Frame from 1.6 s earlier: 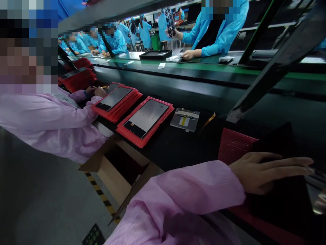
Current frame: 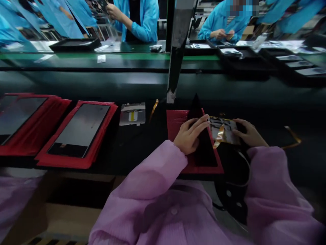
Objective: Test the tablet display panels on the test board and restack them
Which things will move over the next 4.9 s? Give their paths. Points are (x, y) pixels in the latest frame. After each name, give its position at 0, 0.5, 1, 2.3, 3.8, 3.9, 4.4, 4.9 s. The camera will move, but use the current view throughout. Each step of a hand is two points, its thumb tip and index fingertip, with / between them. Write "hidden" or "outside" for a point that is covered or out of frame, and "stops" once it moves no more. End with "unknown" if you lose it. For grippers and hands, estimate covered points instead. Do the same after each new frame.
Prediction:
right hand: (232, 131)/(232, 122) (232, 132)/(231, 123) (233, 132)/(231, 123) (239, 133)/(236, 129) (238, 138)/(230, 134) stops

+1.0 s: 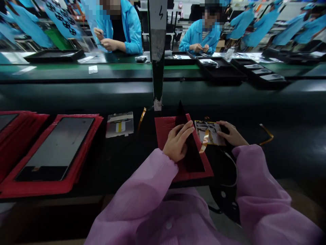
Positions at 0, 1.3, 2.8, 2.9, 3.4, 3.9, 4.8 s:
tablet display panel with orange ribbon cable: (190, 145) (190, 146) (191, 141) (190, 143) (189, 143) (189, 143) (190, 138)
right hand: (217, 132)/(215, 123) (223, 132)/(219, 129) (223, 138)/(215, 134) stops

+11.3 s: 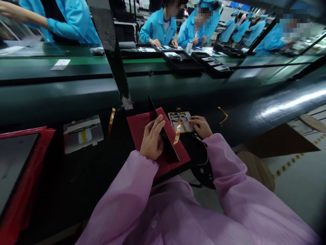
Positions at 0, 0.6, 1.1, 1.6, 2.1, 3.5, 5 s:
left hand: (158, 137)/(165, 121) (158, 137)/(165, 121) (159, 137)/(165, 121) (159, 137)/(165, 121) (159, 137)/(166, 122) (159, 137)/(166, 121) (134, 126)/(136, 118)
right hand: (194, 123)/(188, 122) (194, 123)/(188, 122) (194, 123)/(188, 122) (194, 123)/(188, 122) (193, 123)/(188, 122) (203, 120)/(201, 116) (180, 146)/(172, 144)

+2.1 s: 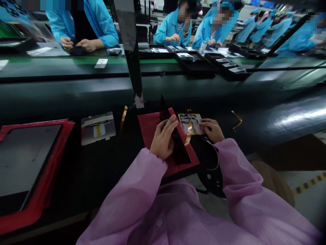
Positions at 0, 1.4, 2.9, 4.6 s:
tablet display panel with orange ribbon cable: (175, 135) (174, 136) (169, 131) (166, 136)
left hand: (169, 137)/(178, 122) (170, 137)/(178, 122) (144, 125)/(146, 117) unknown
right hand: (204, 126)/(198, 125) (215, 124)/(214, 119) (190, 148)/(182, 146) (180, 157)/(179, 151)

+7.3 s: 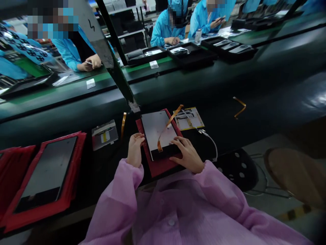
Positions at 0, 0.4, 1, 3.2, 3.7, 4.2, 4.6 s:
tablet display panel with orange ribbon cable: (161, 133) (163, 126) (179, 121) hidden (149, 133) (149, 131) (149, 130)
left hand: (143, 137)/(141, 134) (150, 130)/(149, 120) (152, 133)/(150, 126) unknown
right hand: (170, 156)/(170, 142) (178, 149)/(173, 136) (181, 140)/(176, 135) (197, 119)/(193, 115) (196, 121)/(191, 121) stops

